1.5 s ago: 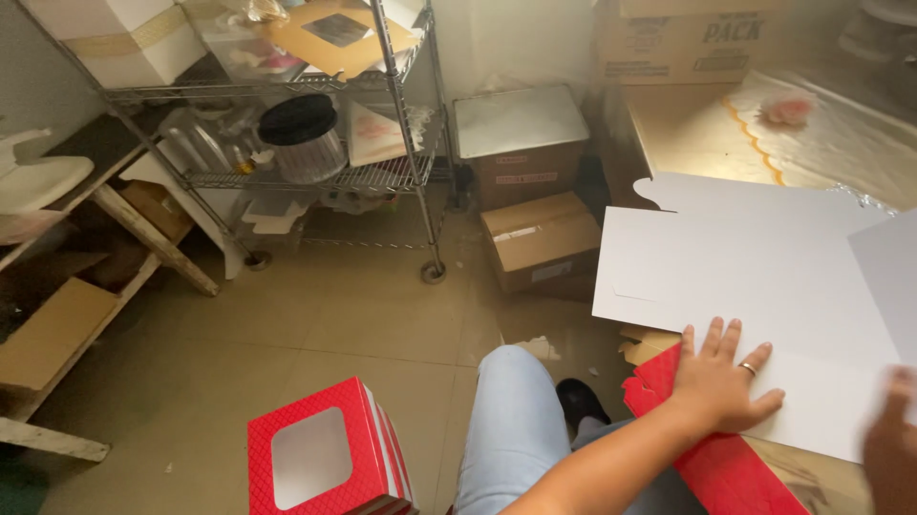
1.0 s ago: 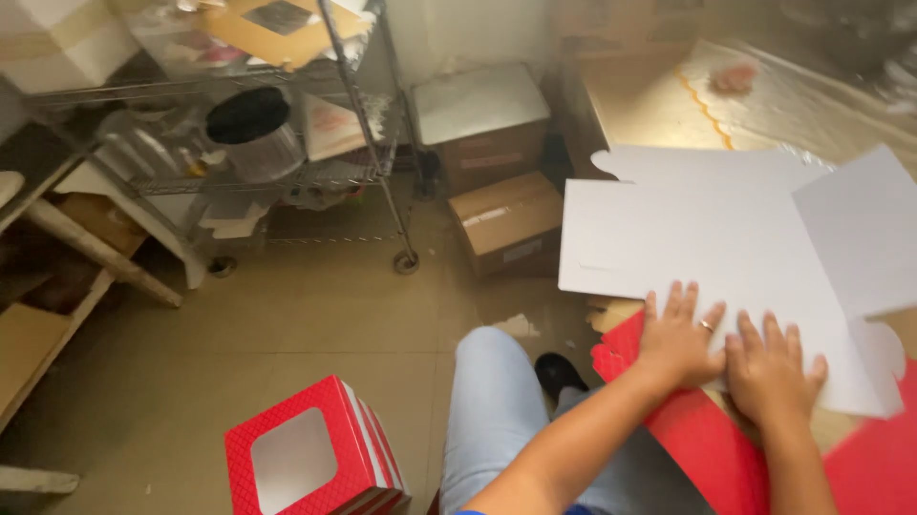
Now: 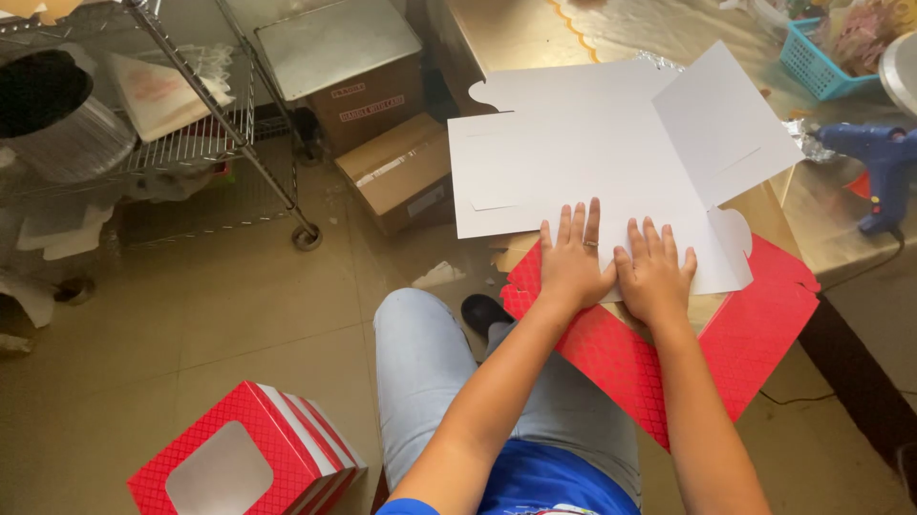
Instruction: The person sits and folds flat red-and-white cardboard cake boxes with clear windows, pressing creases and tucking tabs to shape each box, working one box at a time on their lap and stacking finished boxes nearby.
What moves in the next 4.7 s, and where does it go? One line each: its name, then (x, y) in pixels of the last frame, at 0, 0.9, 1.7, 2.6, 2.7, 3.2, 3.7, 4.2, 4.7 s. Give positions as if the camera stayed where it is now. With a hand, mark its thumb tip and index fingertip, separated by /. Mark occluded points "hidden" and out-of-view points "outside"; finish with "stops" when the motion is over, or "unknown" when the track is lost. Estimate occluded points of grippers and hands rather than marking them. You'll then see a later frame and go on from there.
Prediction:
white die-cut cardboard box blank: (599, 164) (595, 172) (595, 172) (600, 171) (600, 168) (597, 165) (599, 170) (599, 166) (589, 196)
left hand: (617, 255)/(592, 198) (609, 267)/(590, 222) (611, 264)/(595, 219) (610, 262)/(589, 217) (611, 259)/(589, 214) (613, 257)/(596, 208) (519, 251)/(476, 216) (495, 259)/(445, 240) (471, 247)/(452, 203)
right hand: (619, 252)/(634, 222) (616, 260)/(627, 232) (617, 258)/(629, 232) (618, 255)/(629, 229) (617, 253)/(629, 227) (615, 250)/(628, 225) (614, 260)/(634, 229) (613, 261)/(632, 228) (623, 306)/(629, 259)

